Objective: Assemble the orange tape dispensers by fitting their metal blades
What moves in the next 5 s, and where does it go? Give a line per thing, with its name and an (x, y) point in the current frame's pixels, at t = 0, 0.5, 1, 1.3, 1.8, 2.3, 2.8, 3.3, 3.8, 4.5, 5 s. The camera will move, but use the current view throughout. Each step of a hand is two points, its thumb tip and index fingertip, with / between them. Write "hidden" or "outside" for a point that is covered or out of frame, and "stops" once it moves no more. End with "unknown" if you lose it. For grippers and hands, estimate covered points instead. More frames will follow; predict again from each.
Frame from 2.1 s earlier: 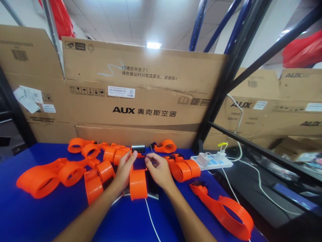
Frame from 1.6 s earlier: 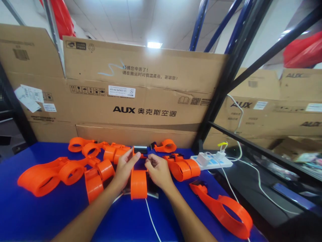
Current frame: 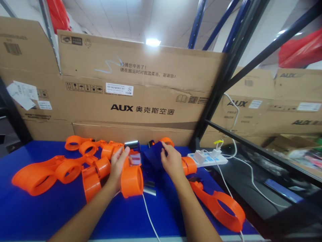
orange tape dispenser: (131, 177) (134, 179) (135, 180) (135, 181) (135, 181) (138, 182) (135, 185) (135, 184) (139, 181) (137, 184) (136, 184)
metal blade with black guard: (132, 145) (135, 146) (136, 147) (136, 148) (136, 148) (138, 151) (137, 153) (136, 152) (134, 153) (135, 155) (137, 154)
left hand: (129, 147)/(128, 154) (134, 149)/(132, 155) (135, 150)/(134, 153) (135, 150)/(133, 154) (135, 150)/(135, 153) (139, 153)/(139, 152) (140, 153)/(138, 156) (138, 151)/(136, 157) (138, 151)/(136, 155) (140, 153)/(138, 158) (138, 152)/(137, 156)
right hand: (163, 148)/(160, 141) (156, 151)/(153, 147) (158, 154)/(154, 152) (159, 150)/(155, 147) (156, 152)/(153, 147) (145, 158)/(144, 147) (144, 160)/(143, 150) (143, 159)/(142, 147) (144, 160)/(140, 149) (143, 164)/(139, 151) (143, 161)/(141, 152)

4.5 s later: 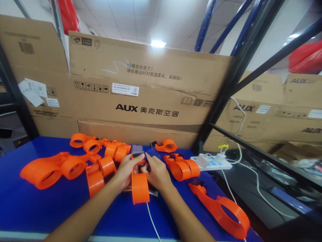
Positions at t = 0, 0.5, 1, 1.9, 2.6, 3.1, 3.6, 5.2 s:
orange tape dispenser: (140, 184) (139, 184) (134, 188) (137, 185) (124, 174) (123, 171) (132, 182) hidden
metal blade with black guard: (138, 155) (140, 155) (141, 155) (142, 155) (149, 154) (141, 173) hidden hidden
left hand: (144, 154)/(142, 158) (142, 152)/(141, 156) (144, 155)/(142, 158) (141, 151)/(140, 157) (125, 139)/(131, 150) (120, 138)/(128, 146) (134, 146)/(135, 156) unknown
right hand: (146, 165)/(143, 152) (146, 162)/(145, 153) (155, 159)/(149, 156) (150, 158)/(146, 149) (151, 157)/(150, 153) (139, 176)/(139, 172) (149, 157)/(146, 155) (138, 184)/(138, 184)

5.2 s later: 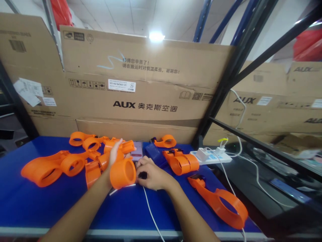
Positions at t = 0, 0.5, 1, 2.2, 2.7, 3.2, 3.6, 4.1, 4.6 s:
orange tape dispenser: hidden (130, 169) (149, 154) (132, 166) (96, 179) stops
orange tape dispenser: (104, 162) (104, 162) (104, 162) (91, 148) (104, 144) (134, 164) (141, 162) (134, 175) (137, 177)
translucent blue plastic flap: hidden hidden hidden (107, 148) (114, 140) (143, 143) (144, 145) hidden hidden
metal blade with black guard: hidden hidden hidden (99, 135) (116, 136) (132, 138) (144, 139) (135, 144) (135, 147)
right hand: (137, 179)/(137, 179) (140, 164)/(135, 153) (155, 148)/(150, 141) (139, 159)/(133, 151) (115, 181)/(117, 164) (147, 148)/(144, 142) (150, 146)/(144, 148) (140, 155)/(142, 162) (143, 156)/(147, 165)

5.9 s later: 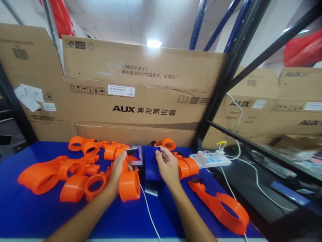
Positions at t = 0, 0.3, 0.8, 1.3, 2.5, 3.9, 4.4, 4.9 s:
orange tape dispenser: (129, 182) (131, 184) (132, 187) (140, 185) (139, 192) (138, 190) (136, 193) (132, 188)
metal blade with black guard: (132, 152) (135, 153) (136, 155) (136, 154) (134, 160) (134, 160) (134, 160) (130, 157)
left hand: (126, 152)/(130, 162) (129, 153)/(132, 163) (132, 154)/(134, 163) (135, 156)/(136, 159) (137, 158)/(137, 163) (139, 160)/(138, 159) (140, 161)/(137, 161) (135, 158)/(134, 157)
right hand: (156, 150)/(155, 149) (170, 177)/(166, 170) (179, 184)/(177, 180) (142, 160)/(144, 160) (143, 166)/(144, 165) (143, 171)/(138, 157) (144, 167)/(139, 157) (154, 161)/(150, 157)

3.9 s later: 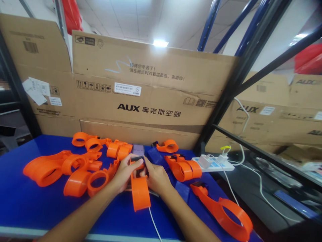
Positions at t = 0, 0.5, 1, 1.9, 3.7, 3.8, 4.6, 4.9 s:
orange tape dispenser: (140, 189) (138, 192) (135, 187) (139, 196) (136, 189) (137, 192) (139, 190) (135, 186)
metal blade with black guard: (137, 159) (137, 159) (134, 156) (140, 163) (134, 156) (136, 157) (145, 157) (147, 155)
left hand: (143, 160)/(141, 158) (143, 161)/(141, 161) (139, 157)/(137, 156) (144, 168)/(143, 163) (139, 160)/(138, 156) (141, 162)/(140, 158) (146, 165)/(144, 157) (142, 162)/(140, 153)
right hand: (146, 171)/(142, 156) (147, 167)/(142, 156) (157, 161)/(153, 158) (147, 169)/(142, 159) (149, 164)/(145, 163) (150, 163)/(146, 159) (151, 159)/(150, 161) (153, 156)/(153, 159)

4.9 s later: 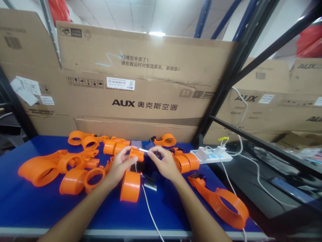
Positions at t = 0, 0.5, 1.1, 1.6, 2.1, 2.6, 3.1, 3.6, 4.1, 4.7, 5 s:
orange tape dispenser: (131, 182) (118, 171) (129, 170) (134, 169) (133, 163) (130, 166) (96, 181) (93, 179) (97, 177) stops
orange tape dispenser: (76, 138) (76, 138) (76, 138) (76, 138) (76, 138) (76, 139) (64, 123) (95, 132) (145, 156) (142, 175) (134, 180)
metal blade with black guard: (142, 150) (149, 150) hidden hidden hidden hidden hidden hidden hidden hidden hidden
left hand: (138, 157)/(136, 148) (123, 146)/(123, 140) (127, 147)/(125, 144) (129, 147)/(129, 143) (102, 133)/(102, 123) (80, 138)/(79, 131) (73, 120)/(72, 115) (102, 129)/(101, 122) (146, 161)/(144, 147) (137, 154)/(139, 151) (136, 153)/(138, 151)
right hand: (149, 151)/(149, 153) (152, 151)/(153, 154) (139, 170)/(134, 160) (137, 181)/(134, 158) (139, 170)/(137, 153) (136, 172)/(134, 156) (103, 187)/(104, 173) (98, 183)/(105, 165) (152, 140)/(152, 135) (145, 150)/(147, 143) (138, 158)/(141, 147)

